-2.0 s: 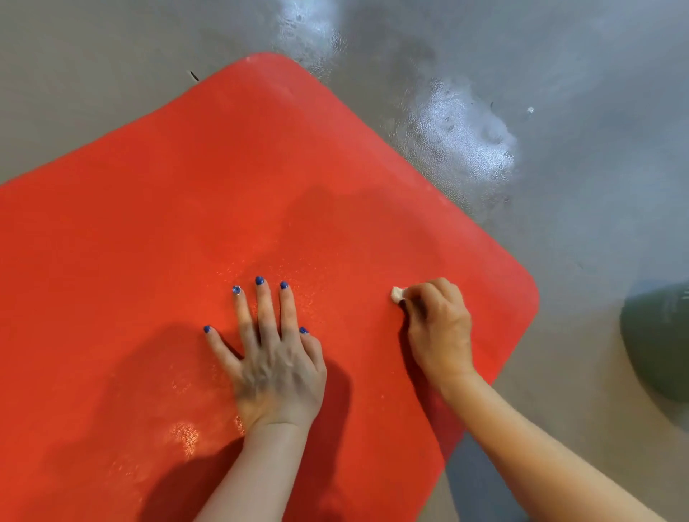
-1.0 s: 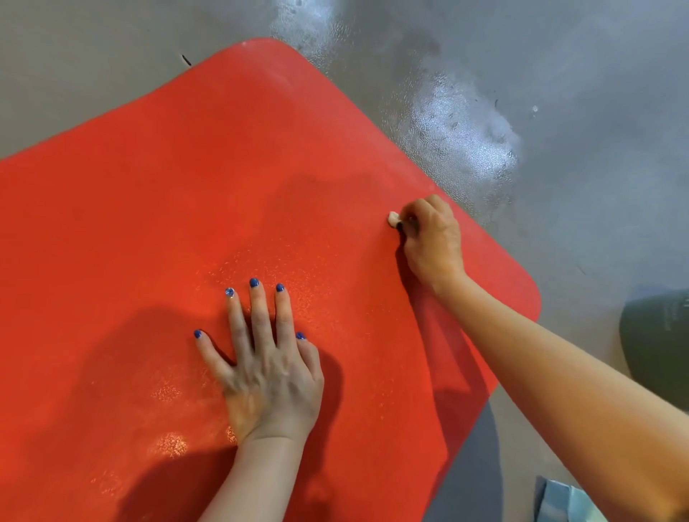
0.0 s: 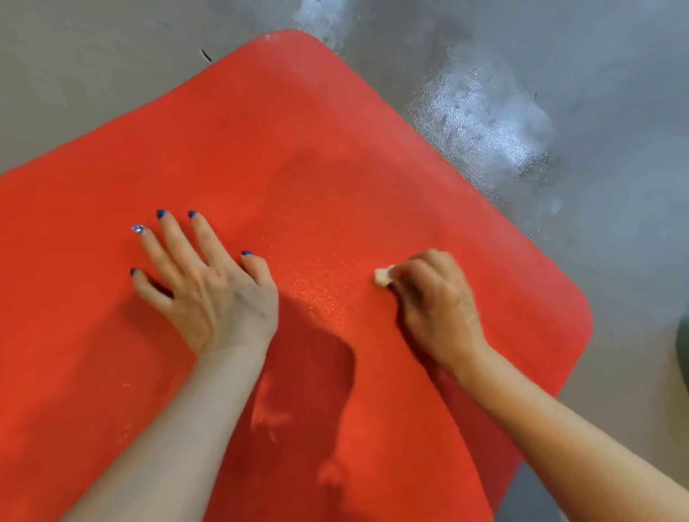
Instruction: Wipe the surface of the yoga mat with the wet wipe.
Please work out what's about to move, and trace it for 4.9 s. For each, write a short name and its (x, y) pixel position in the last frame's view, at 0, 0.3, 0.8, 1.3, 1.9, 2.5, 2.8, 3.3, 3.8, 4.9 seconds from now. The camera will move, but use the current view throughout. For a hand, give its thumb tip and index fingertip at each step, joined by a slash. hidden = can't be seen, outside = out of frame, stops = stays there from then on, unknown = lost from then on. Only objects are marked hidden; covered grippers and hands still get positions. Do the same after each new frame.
crumpled white wet wipe: (384, 277) (368, 240) (317, 231) (272, 218) (309, 167) (221, 162) (248, 123) (252, 79) (288, 41) (308, 90)
right hand: (393, 273)/(396, 279) (376, 239)/(377, 247) (329, 227)/(330, 234) (287, 212)/(287, 217) (309, 164)/(315, 168) (229, 161)/(234, 167) (254, 123)/(260, 135) (253, 68)/(264, 77) (287, 35)/(292, 38) (315, 90)/(315, 89)

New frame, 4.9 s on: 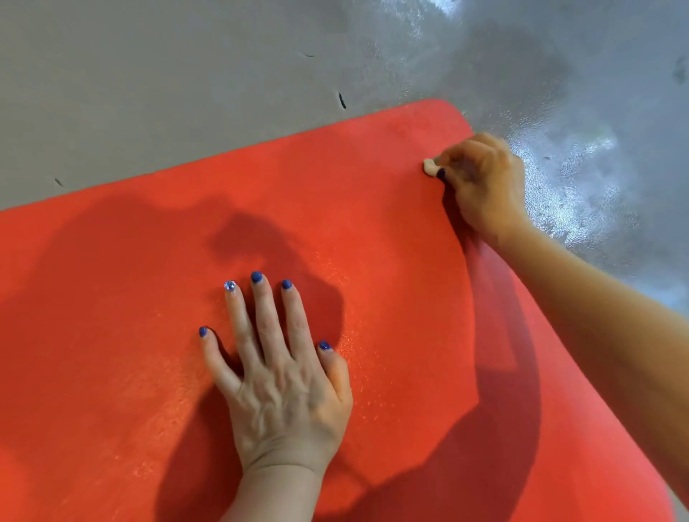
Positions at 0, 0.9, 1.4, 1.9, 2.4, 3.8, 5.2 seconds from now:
crumpled white wet wipe: (432, 167) (453, 233) (504, 225) (478, 291) (478, 312) (514, 268) (532, 445)
left hand: (307, 345)/(273, 290) (309, 344)/(274, 287) (309, 344)/(273, 290) (310, 343)/(274, 288) (315, 346)/(279, 287) (373, 478)/(359, 404) (373, 477)/(360, 404)
right hand: (440, 169)/(439, 168) (459, 236)/(458, 237) (508, 229)/(507, 227) (485, 296)/(481, 295) (484, 320)/(481, 316) (537, 278)/(522, 269) (550, 456)/(544, 457)

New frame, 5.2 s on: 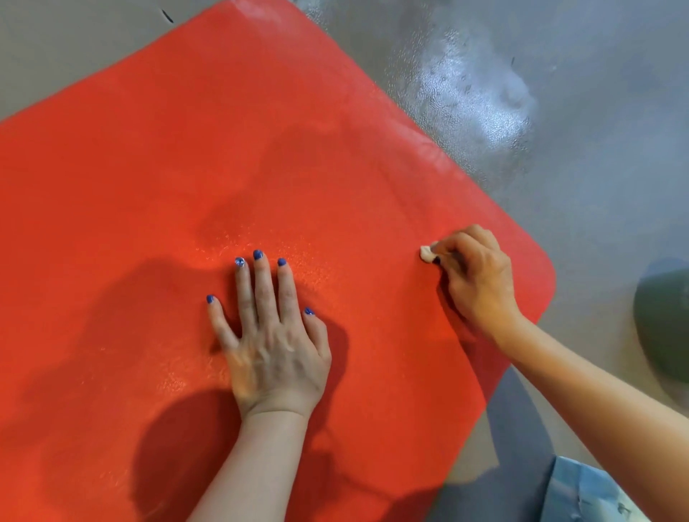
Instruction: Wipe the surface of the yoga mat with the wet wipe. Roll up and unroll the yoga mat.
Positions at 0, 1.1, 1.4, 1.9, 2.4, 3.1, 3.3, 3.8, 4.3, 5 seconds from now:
red yoga mat: (237, 264) (237, 264) (237, 264) (237, 264) (237, 264) (237, 264) (237, 264) (237, 264) (237, 264) (249, 275)
crumpled white wet wipe: (428, 253) (495, 222) (498, 225) (460, 202) (521, 275) (525, 309) (527, 334) (633, 393) hidden hidden
left hand: (300, 312)/(272, 263) (301, 310)/(271, 263) (305, 318)/(282, 272) (341, 362)/(326, 309) (343, 359)/(327, 311) (345, 360)/(328, 309) (345, 362)/(326, 312) (348, 366)/(328, 313) (356, 355)/(351, 314) (401, 318)/(405, 251)
right hand: (444, 255)/(438, 256) (505, 224)/(496, 222) (506, 227)/(499, 224) (467, 204)/(457, 203) (535, 274)/(522, 271) (536, 313)/(526, 308) (540, 337)/(530, 330) (645, 400)/(634, 393) (599, 327)/(590, 321) (494, 264)/(526, 238)

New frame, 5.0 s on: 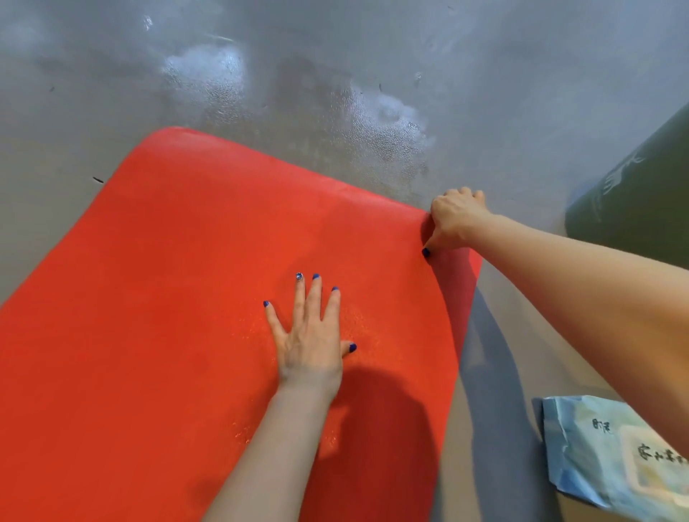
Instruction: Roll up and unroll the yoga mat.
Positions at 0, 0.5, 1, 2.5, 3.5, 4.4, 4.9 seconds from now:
red yoga mat: (237, 344) (241, 342) (217, 338) (201, 399) (197, 449) (185, 461) (165, 507)
left hand: (354, 331)/(334, 275) (354, 335)/(328, 260) (310, 235)/(346, 175) (245, 328)/(272, 251) (163, 372)/(207, 326) (192, 331)/(179, 281) (137, 413)/(123, 350)
right hand: (421, 253)/(441, 220) (453, 238)/(434, 223) (408, 303)/(397, 310) (316, 411)/(346, 291) (285, 484)/(283, 373) outside/(244, 429) outside/(227, 432)

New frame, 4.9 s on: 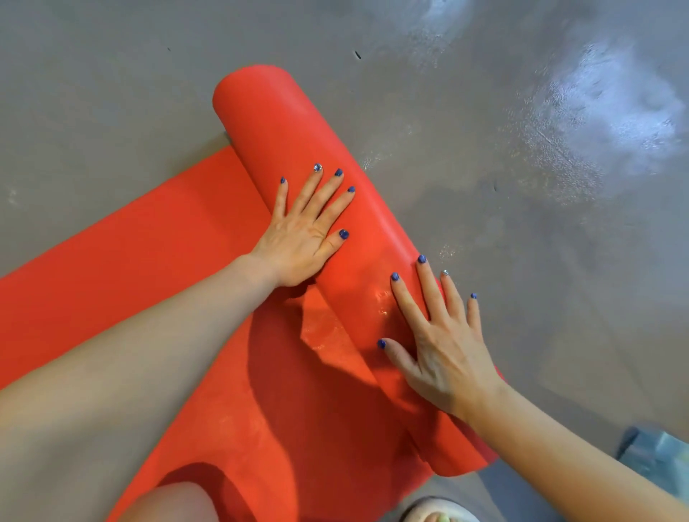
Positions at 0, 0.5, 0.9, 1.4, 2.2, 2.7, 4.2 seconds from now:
red yoga mat: (285, 312) (267, 323) (245, 353) (173, 401) (53, 484) (73, 485) outside
left hand: (345, 230)/(348, 187) (347, 231)/(351, 194) (294, 267)/(295, 223) (256, 275)/(253, 221) (202, 380)/(189, 326) (207, 400)/(216, 346) (23, 494)/(27, 428)
right hand: (384, 338)/(398, 276) (376, 349)/(395, 277) (344, 383)/(349, 301) (279, 421)/(297, 328) (237, 514)/(254, 410) (242, 517)/(257, 414) outside

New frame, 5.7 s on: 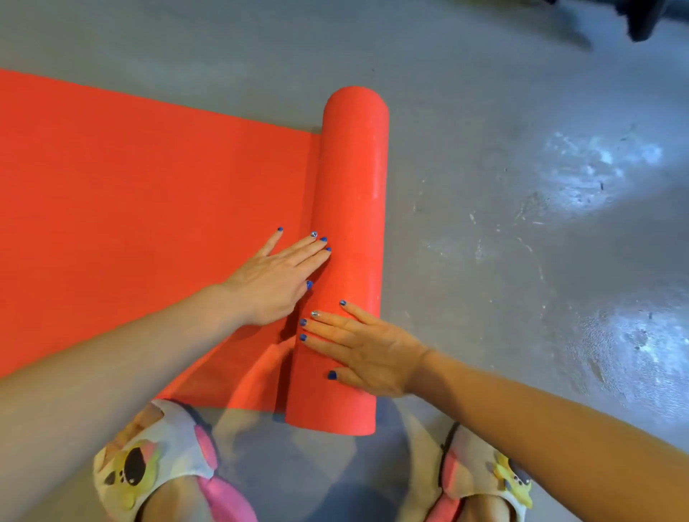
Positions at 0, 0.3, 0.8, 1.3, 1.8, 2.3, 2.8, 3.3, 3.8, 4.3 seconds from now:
red yoga mat: (226, 237) (179, 241) (145, 236) (114, 236) (48, 294) (34, 482) (54, 432) (35, 398) (18, 397) (36, 370)
left hand: (308, 278)/(329, 243) (259, 262)/(285, 229) (286, 255)/(310, 238) (210, 285)/(243, 252) (201, 466)/(225, 353) outside/(249, 493) outside/(208, 448) outside/(175, 459) outside/(118, 469) outside/(104, 451)
right hand: (331, 368)/(310, 331) (287, 364)/(271, 330) (242, 362)/(230, 336) (289, 410)/(257, 346) (292, 403)/(275, 323) outside/(329, 469) outside/(307, 480) outside/(272, 476) outside/(230, 466) outside/(237, 454)

